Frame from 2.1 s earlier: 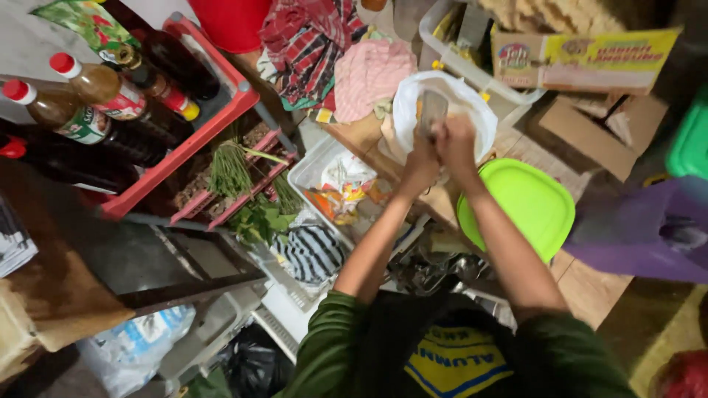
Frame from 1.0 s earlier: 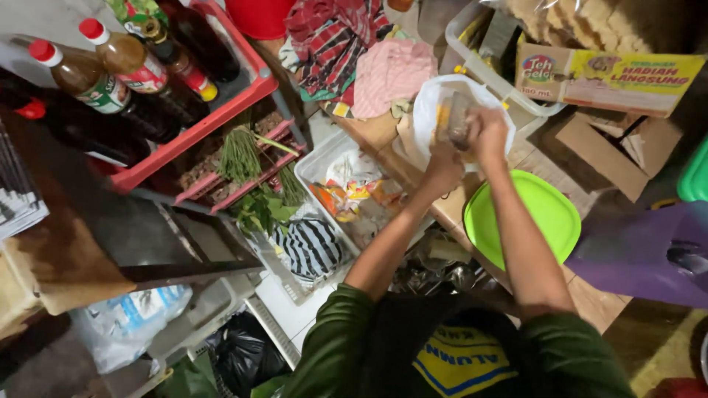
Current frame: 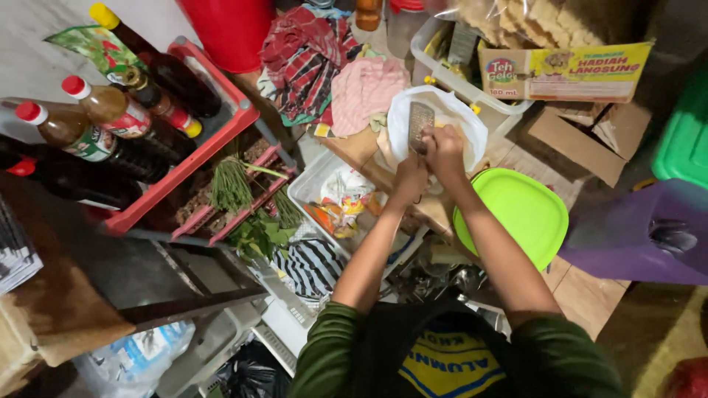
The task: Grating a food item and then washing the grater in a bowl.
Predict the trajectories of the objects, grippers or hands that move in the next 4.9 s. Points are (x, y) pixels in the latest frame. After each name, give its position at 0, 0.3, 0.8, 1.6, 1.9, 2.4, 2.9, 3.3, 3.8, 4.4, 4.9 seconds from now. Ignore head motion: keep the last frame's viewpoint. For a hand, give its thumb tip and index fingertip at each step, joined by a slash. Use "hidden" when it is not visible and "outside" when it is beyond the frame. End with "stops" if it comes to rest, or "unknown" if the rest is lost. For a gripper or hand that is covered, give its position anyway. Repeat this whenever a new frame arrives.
left hand: (425, 160)/(429, 170) (425, 159)/(423, 158) (423, 154)/(424, 162) (429, 155)/(431, 161) (429, 163)/(431, 167) (429, 161)/(429, 163) (426, 159)/(427, 162) (437, 163)/(433, 158) (429, 163)/(419, 148) (433, 158)/(423, 149) (426, 155)/(426, 153)

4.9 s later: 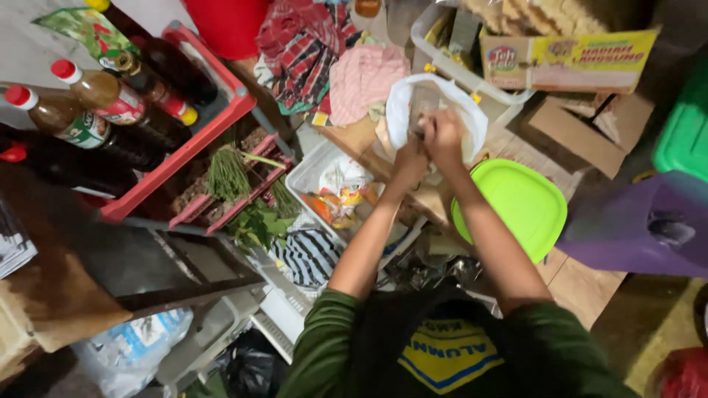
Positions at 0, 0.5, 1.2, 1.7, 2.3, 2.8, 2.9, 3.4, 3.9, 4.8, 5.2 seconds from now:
left hand: (425, 151)/(425, 149) (428, 154)/(425, 148) (428, 158)/(434, 164) (428, 156)/(432, 163) (424, 156)/(425, 160) (426, 159)/(426, 159) (426, 163)/(425, 158) (429, 164)/(429, 165) stops
right hand: (421, 119)/(424, 117) (429, 122)/(432, 126) (430, 114)/(432, 114) (432, 115)/(434, 113) (430, 114)/(430, 113) (441, 116)/(437, 116) (441, 119)/(434, 125) (440, 122)/(440, 123) (436, 115)/(436, 119) (434, 123)/(433, 123) (432, 122)/(431, 123)

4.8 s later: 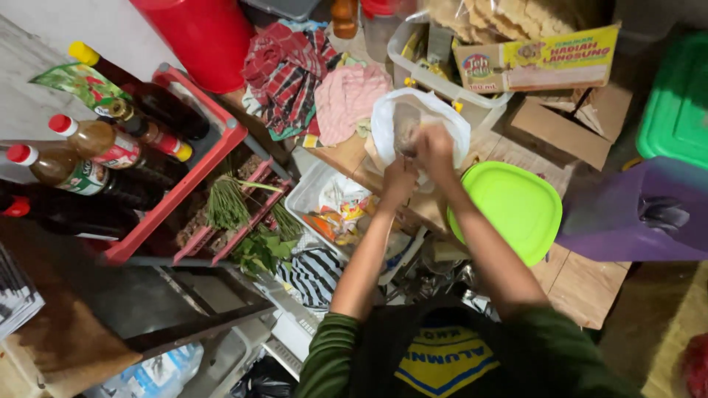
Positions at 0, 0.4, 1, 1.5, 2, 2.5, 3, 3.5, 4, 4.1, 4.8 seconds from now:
left hand: (410, 160)/(413, 170) (413, 167)/(418, 170) (413, 165)/(418, 169) (408, 167)/(412, 169) (411, 166)/(416, 171) (400, 155)/(408, 162) (406, 156)/(415, 160) stops
right hand: (418, 131)/(417, 130) (416, 130)/(415, 131) (419, 125)/(418, 127) (411, 129)/(416, 135) (415, 132)/(417, 132) (409, 121)/(407, 116) (412, 127)/(413, 120) (411, 131)/(413, 120) (406, 128)/(406, 120) (405, 133)/(404, 127) (404, 125)/(403, 116)

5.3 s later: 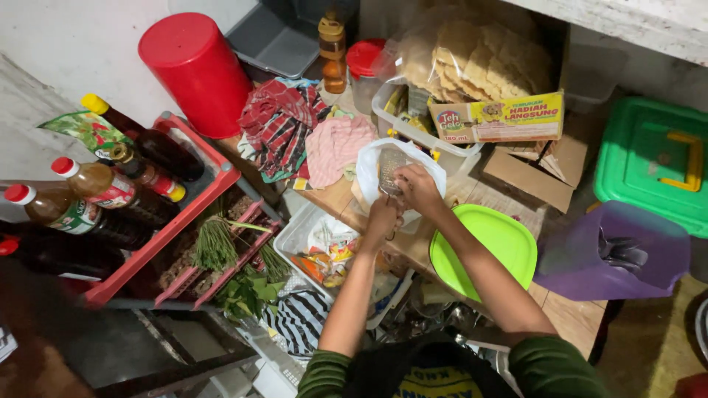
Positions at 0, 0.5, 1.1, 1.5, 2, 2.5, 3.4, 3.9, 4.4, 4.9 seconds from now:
metal hand grater: (392, 170) (388, 175) (391, 179) (389, 177) (379, 175) (384, 168) (403, 183) (544, 328) (546, 333) (557, 344)
small blue plastic bowl: hidden hidden hidden hidden hidden outside (652, 242) (600, 341) (629, 362) (629, 362)
left hand: (393, 198)/(402, 203) (391, 202)/(400, 208) (396, 211)/(400, 215) (391, 204)/(396, 212) (381, 205)/(388, 212) (386, 200)/(392, 204) (403, 220)/(404, 226) (515, 346)/(502, 355) (532, 350)/(533, 368) (543, 361)/(548, 377)
right hand: (395, 180)/(394, 173) (399, 176)/(397, 173) (397, 176)/(397, 175) (390, 183)/(391, 180) (442, 117)/(447, 111) outside (597, 317)/(607, 316) (551, 363)/(560, 358) (564, 343)/(567, 335) (571, 357)/(572, 350)

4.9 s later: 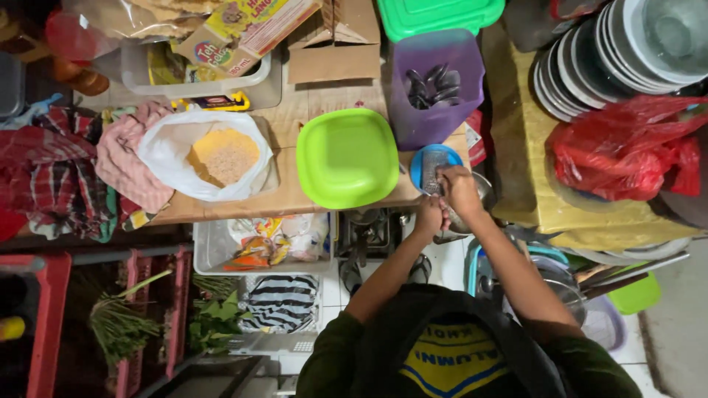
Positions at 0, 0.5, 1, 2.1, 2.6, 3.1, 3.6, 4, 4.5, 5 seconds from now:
metal hand grater: (434, 172) (433, 177) (432, 173) (421, 158) (426, 155) (419, 154) (432, 153) (420, 137) (417, 140) (407, 148)
left hand: (434, 193)/(441, 203) (438, 197)/(444, 205) (438, 196)/(441, 200) (430, 185)/(433, 188) (431, 189)/(437, 189) (433, 183)/(438, 185) (445, 169)/(450, 179) (436, 166)/(437, 172) (433, 156)/(441, 157) (422, 165)/(437, 164)
right hand: (439, 178)/(437, 173) (439, 182)/(439, 179) (434, 181)/(433, 175) (429, 169)/(427, 161) (429, 166)/(427, 163) (423, 162)/(422, 160) (434, 157)/(432, 154) (440, 132)/(446, 138) (423, 132)/(424, 130) (414, 135)/(413, 137)

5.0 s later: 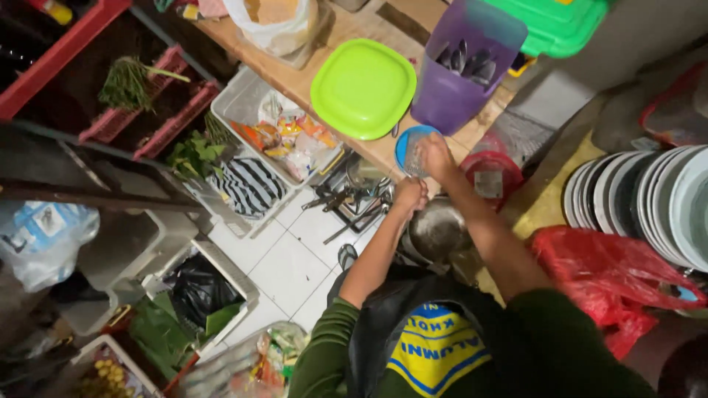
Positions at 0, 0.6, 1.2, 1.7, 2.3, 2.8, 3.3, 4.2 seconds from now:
metal hand grater: (416, 155) (410, 158) (411, 159) (413, 165) (411, 159) (414, 165) (416, 173) (414, 162)
left hand: (416, 179)/(427, 188) (415, 182)/(423, 189) (411, 182)/(421, 190) (415, 188)/(424, 197) stops
right hand: (427, 146)/(426, 148) (411, 151)/(410, 152) (407, 163)/(407, 166) (410, 163)/(407, 162) (406, 168)/(409, 167) (410, 164)/(409, 164) (404, 164)/(404, 165) (415, 176)/(412, 171)

